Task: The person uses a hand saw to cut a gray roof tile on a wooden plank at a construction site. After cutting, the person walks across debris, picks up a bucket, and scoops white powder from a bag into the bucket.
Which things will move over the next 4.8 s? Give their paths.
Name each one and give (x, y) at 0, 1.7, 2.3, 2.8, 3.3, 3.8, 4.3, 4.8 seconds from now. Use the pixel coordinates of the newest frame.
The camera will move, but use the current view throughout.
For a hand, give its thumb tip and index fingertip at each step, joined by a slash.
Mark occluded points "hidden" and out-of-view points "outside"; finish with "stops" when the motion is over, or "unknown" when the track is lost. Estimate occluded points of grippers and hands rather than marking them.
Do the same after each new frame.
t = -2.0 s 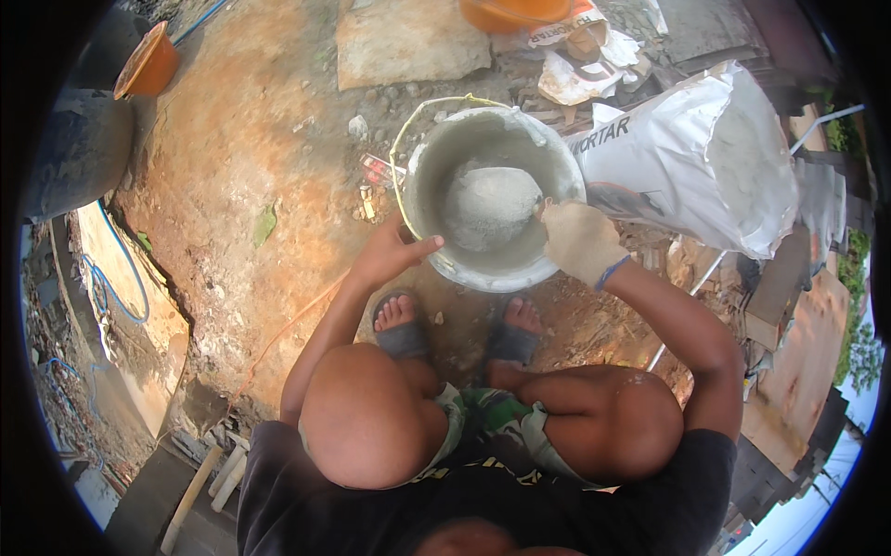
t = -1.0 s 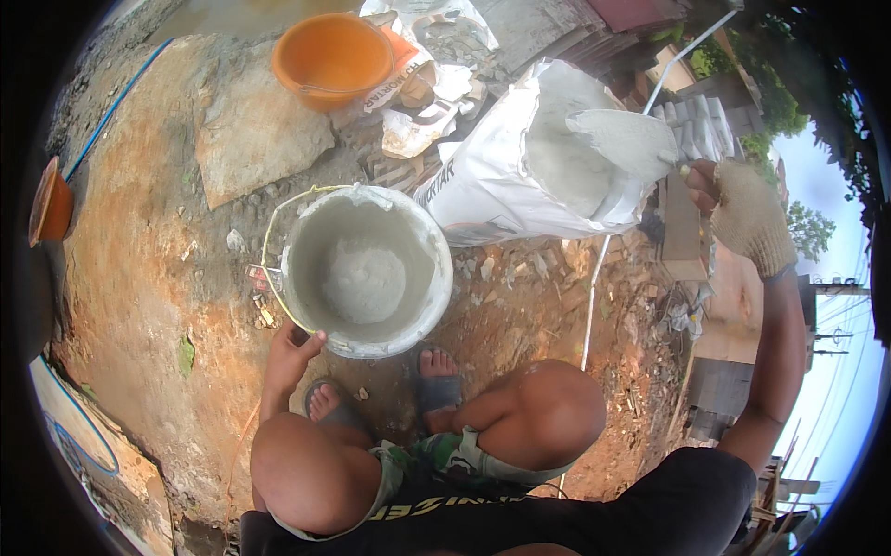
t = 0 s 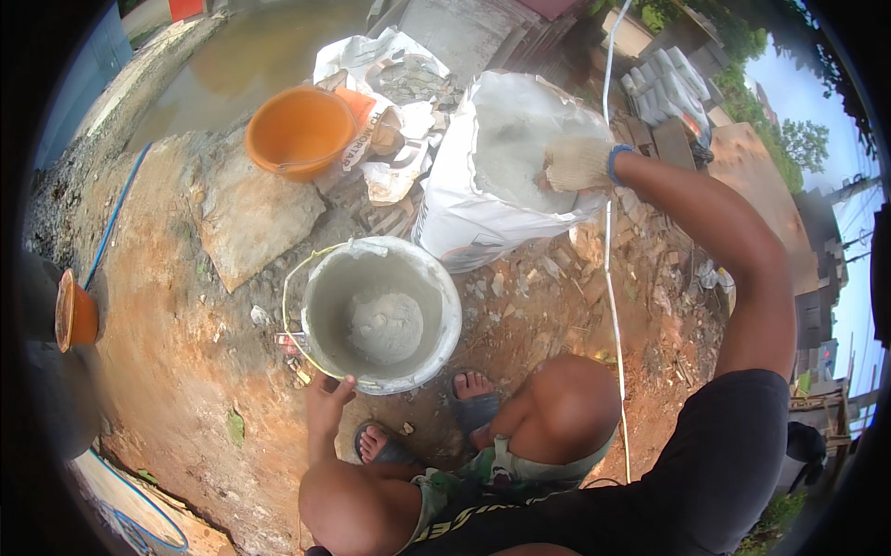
metal trowel with wooden handle: (521, 160) (563, 136) (376, 319) (386, 307) (383, 314) (390, 294) (520, 143) (557, 140)
left hand: (351, 376)/(343, 364) (355, 375)/(348, 367) (357, 372)/(347, 364) (357, 373)/(347, 364) (352, 372)/(346, 370) (343, 383)/(347, 383) (348, 386)/(344, 375) (318, 396)/(325, 392)
right hand: (549, 181)/(553, 177) (630, 131)/(644, 158) (423, 312)/(429, 298) (438, 296)/(442, 293) (417, 299)/(429, 298) (445, 289)/(448, 284) (622, 190)/(613, 153) (608, 145)/(611, 138)

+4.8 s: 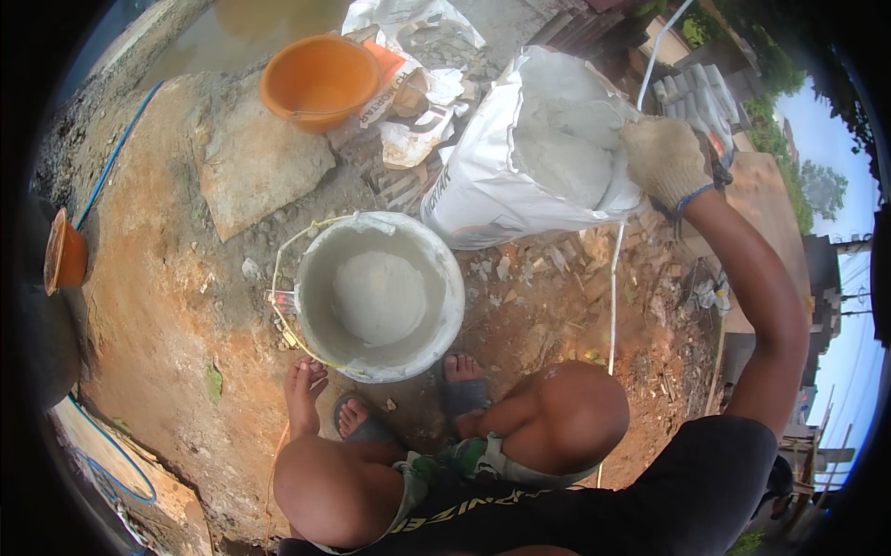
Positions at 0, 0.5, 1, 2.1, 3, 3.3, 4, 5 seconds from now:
metal trowel with wooden handle: (596, 132) (563, 146) (561, 155) hidden (522, 151) (389, 308) (384, 286) (403, 269)
left hand: (302, 362)/(310, 358) (311, 369)/(312, 362) (308, 368)/(308, 359) outside (221, 425)/(247, 363) (221, 429)/(241, 372) (252, 411)/(261, 376) (275, 384)/(272, 365)
right hand: (648, 149)/(652, 142) (597, 172)/(600, 169) (584, 169)/(591, 157) (657, 165)/(664, 166) (627, 167)/(629, 168) (450, 302)/(470, 290) (428, 287)/(442, 284) (488, 290)/(479, 271)

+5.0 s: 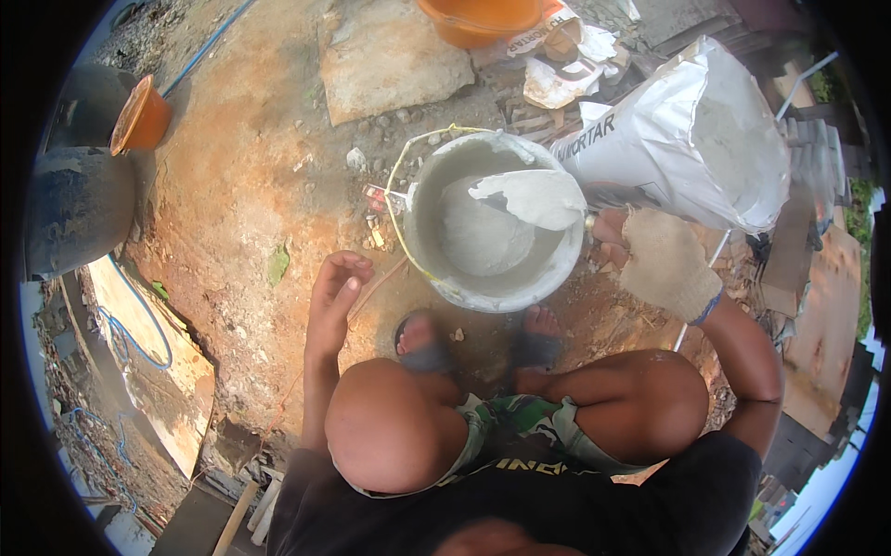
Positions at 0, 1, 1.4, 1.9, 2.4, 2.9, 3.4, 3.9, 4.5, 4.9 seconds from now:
metal trowel with wooden handle: (540, 200) (719, 134) (716, 133) (704, 150) (738, 159) (780, 123) (507, 218) (495, 214) (508, 216) (504, 221)
left hand: (359, 279)/(359, 259) (338, 261)/(337, 245) (341, 250)/(338, 233) (343, 251)/(339, 235) (345, 247)/(340, 231) (343, 250)/(338, 234) (323, 274)/(317, 255) (327, 280)/(316, 263) (329, 274)/(320, 266) (304, 219)/(291, 221)
right hand: (620, 251)/(614, 229) (733, 171)/(739, 169) (725, 182)/(731, 182) (726, 183)/(737, 202) (778, 203)/(778, 220) (828, 191)/(824, 226) (573, 245)/(574, 232) (557, 241)/(554, 227) (556, 220)/(559, 220) (565, 231)/(568, 225)

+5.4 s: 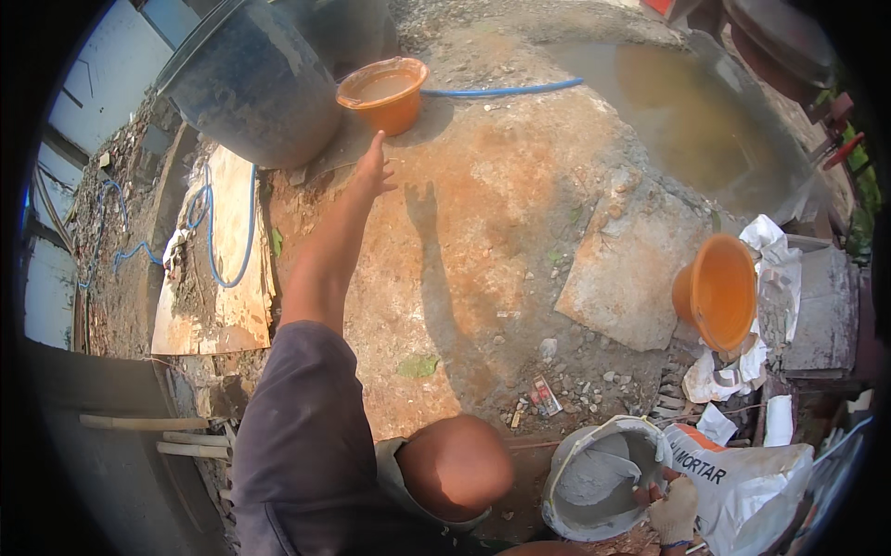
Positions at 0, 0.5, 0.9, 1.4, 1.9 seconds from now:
cement-stained orange bucket of water: (384, 95) (385, 95) (388, 115) (482, 192) (577, 325)
left hand: (382, 131)/(376, 149) (385, 107)/(387, 108) (377, 138)/(384, 136) (425, 222)/(435, 220) (503, 340)/(512, 328)
right hand: (652, 495)/(667, 479) (668, 534)/(677, 532) (669, 529)/(679, 528) (663, 521)/(672, 514) (552, 507)/(555, 492)

